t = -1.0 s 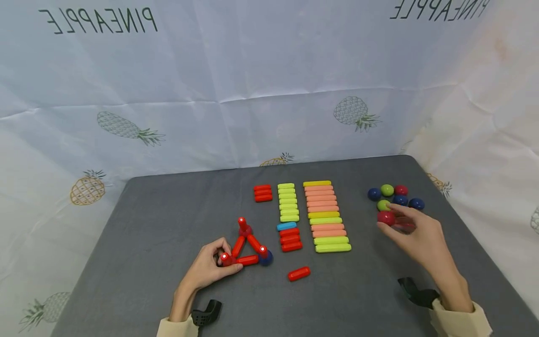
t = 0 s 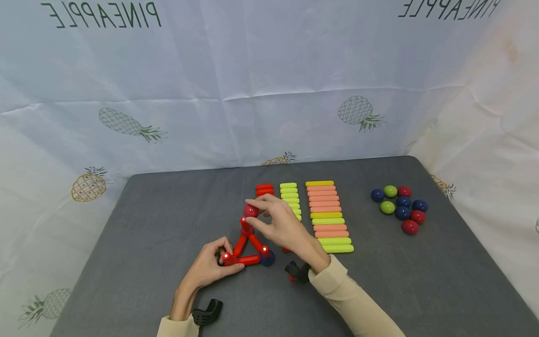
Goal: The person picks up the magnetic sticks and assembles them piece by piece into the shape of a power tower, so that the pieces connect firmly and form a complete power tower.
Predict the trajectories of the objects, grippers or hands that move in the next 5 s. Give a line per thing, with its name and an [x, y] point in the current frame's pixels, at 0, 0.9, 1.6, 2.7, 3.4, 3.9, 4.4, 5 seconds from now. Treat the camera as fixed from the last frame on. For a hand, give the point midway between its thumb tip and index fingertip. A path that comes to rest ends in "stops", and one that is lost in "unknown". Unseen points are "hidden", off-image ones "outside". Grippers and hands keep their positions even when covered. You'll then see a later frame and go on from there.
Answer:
red magnetic ball: [410, 227] [410, 227] [410, 227] [410, 227] [397, 223] [337, 214] [287, 225] [264, 244]
right hand: [245, 214] [235, 217] [307, 202] [411, 227] [394, 223] [334, 218] [280, 232] [256, 250]

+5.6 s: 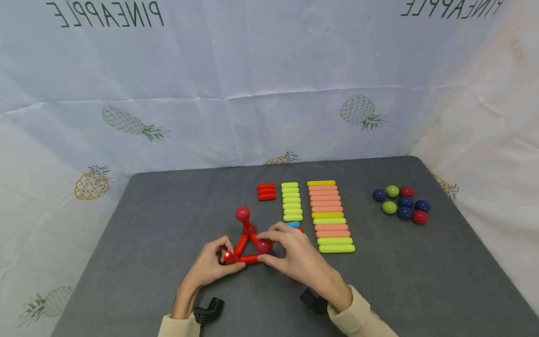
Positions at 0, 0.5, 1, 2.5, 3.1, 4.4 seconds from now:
red triangular magnetic frame: [246, 248] [246, 248] [246, 248] [255, 258] [253, 260] [246, 243]
red magnetic ball: [243, 213] [243, 213] [243, 213] [239, 227] [228, 237] [225, 244]
red magnetic ball: [264, 246] [264, 246] [264, 246] [273, 247] [269, 242] [245, 209]
green magnetic ball: [389, 207] [389, 207] [389, 207] [383, 217] [366, 210] [266, 236]
left hand: [237, 265] [236, 265] [236, 265] [235, 261] [238, 253] [234, 260]
right hand: [257, 253] [306, 219] [373, 196] [381, 218] [362, 212] [258, 243]

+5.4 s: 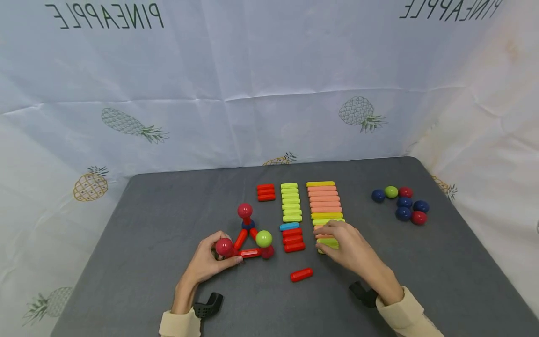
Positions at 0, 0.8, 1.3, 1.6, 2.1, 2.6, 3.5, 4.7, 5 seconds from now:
red magnetic ball: [224, 246] [224, 246] [224, 246] [224, 246] [224, 246] [224, 246] [215, 234] [233, 221] [241, 219]
red magnetic ball: [245, 211] [245, 211] [245, 211] [245, 211] [245, 211] [245, 211] [249, 213] [268, 233] [271, 239]
green magnetic ball: [264, 239] [264, 239] [264, 239] [264, 239] hidden hidden [247, 250] [235, 259] [233, 256]
long lime magnetic stick: [329, 249] [328, 254] [268, 218] [244, 228] [246, 243] [246, 246] [230, 244] [237, 241] [241, 242]
long lime magnetic stick: [328, 242] [328, 242] [328, 242] [328, 242] [328, 242] [328, 242] [332, 240] [316, 232] [291, 217]
left hand: [234, 258] [231, 260] [232, 260] [231, 260] [233, 259] [234, 260] [221, 247] [245, 253] [246, 252]
right hand: [316, 245] [323, 260] [260, 225] [236, 235] [236, 249] [237, 251] [318, 242] [307, 236] [284, 222]

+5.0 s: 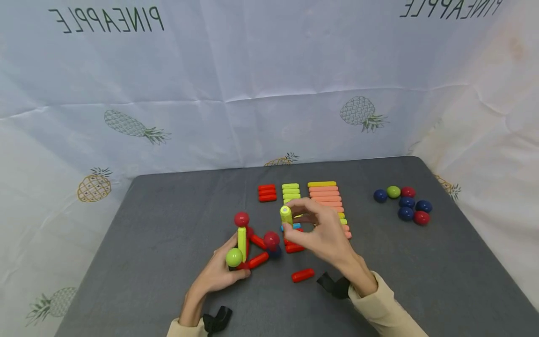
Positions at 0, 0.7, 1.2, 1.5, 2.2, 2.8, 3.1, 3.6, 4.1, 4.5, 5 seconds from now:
red triangular magnetic frame: [255, 251] [251, 257] [245, 259] [245, 259] [247, 250] [245, 244] [246, 242] [251, 255] stops
red magnetic ball: [242, 219] [246, 215] [246, 215] [246, 215] [246, 215] [248, 214] [250, 213] [265, 237] [262, 240] [264, 241] [267, 242]
red magnetic ball: [271, 240] [267, 239] [263, 244] [261, 248] [256, 255] [247, 255] [246, 252] [227, 263] [224, 255] [228, 251] [228, 251]
green magnetic ball: [234, 256] [231, 250] [233, 250] [233, 250] [219, 243] [215, 234] [216, 230] [233, 222] [238, 217] [244, 217] [244, 217]
long lime magnetic stick: [242, 242] [242, 233] [243, 234] [243, 234] [238, 234] [237, 229] [238, 227] [249, 237] [254, 236] stops
long lime magnetic stick: [287, 217] [249, 240] [252, 249] [251, 251] [237, 252] [230, 246] [231, 242] [236, 247] [236, 251] [241, 235] [241, 235]
long pink magnetic stick: [348, 235] [348, 235] [348, 235] [348, 235] [335, 236] [329, 237] [326, 242] [293, 225] [239, 240] [247, 251] [247, 251]
left hand: [247, 253] [247, 251] [247, 252] [247, 252] [233, 248] [232, 251] [236, 251] [238, 257] [240, 264] stops
right hand: [284, 222] [243, 246] [246, 255] [246, 258] [306, 232] [330, 245] [325, 247] [289, 232] [232, 246] [239, 258] [240, 257]

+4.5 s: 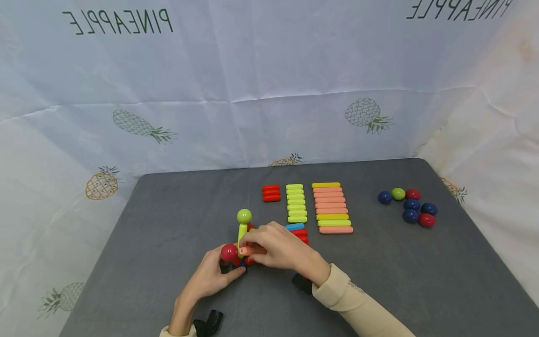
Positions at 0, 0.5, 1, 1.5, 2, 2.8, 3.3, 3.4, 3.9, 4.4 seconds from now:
short red magnetic stick: [307, 274] [307, 274] [307, 274] [307, 276] [293, 244] [251, 244] stops
right hand: [243, 257] [244, 256] [291, 249] [304, 287] [288, 254] [249, 251] [249, 253] [249, 254] [265, 201] [268, 209]

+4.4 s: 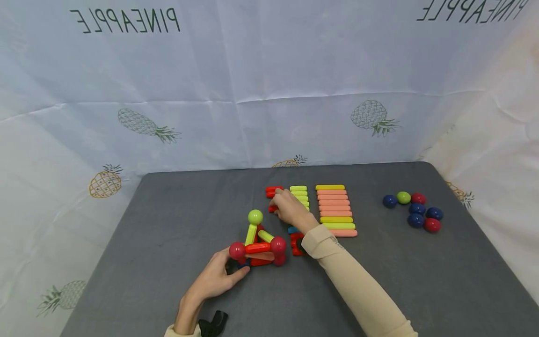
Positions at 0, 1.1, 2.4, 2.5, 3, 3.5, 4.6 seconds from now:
red magnetic ball: [278, 245] [278, 245] [275, 257] [274, 260] [259, 263] stops
red magnetic ball: [237, 251] [237, 251] [235, 246] [235, 246] [232, 233] stops
green magnetic ball: [255, 217] [255, 217] [264, 219] [265, 221] [269, 223] [269, 219] hidden
long lime magnetic stick: [265, 236] [265, 236] hidden hidden [269, 248] stops
short red magnetic stick: [258, 248] [258, 248] [255, 252] [255, 253] [245, 247] stops
short red magnetic stick: [274, 208] [268, 228] [269, 238] [270, 240] [263, 243] stops
short red magnetic stick: [272, 195] [272, 195] [272, 195] [272, 195] [270, 200] [252, 222] [250, 228]
left hand: [251, 265] [251, 265] [250, 257] [250, 257] [238, 245] [238, 246] [244, 247]
right hand: [271, 210] [264, 228] [273, 200] [271, 201] [265, 203] [246, 226] [243, 237]

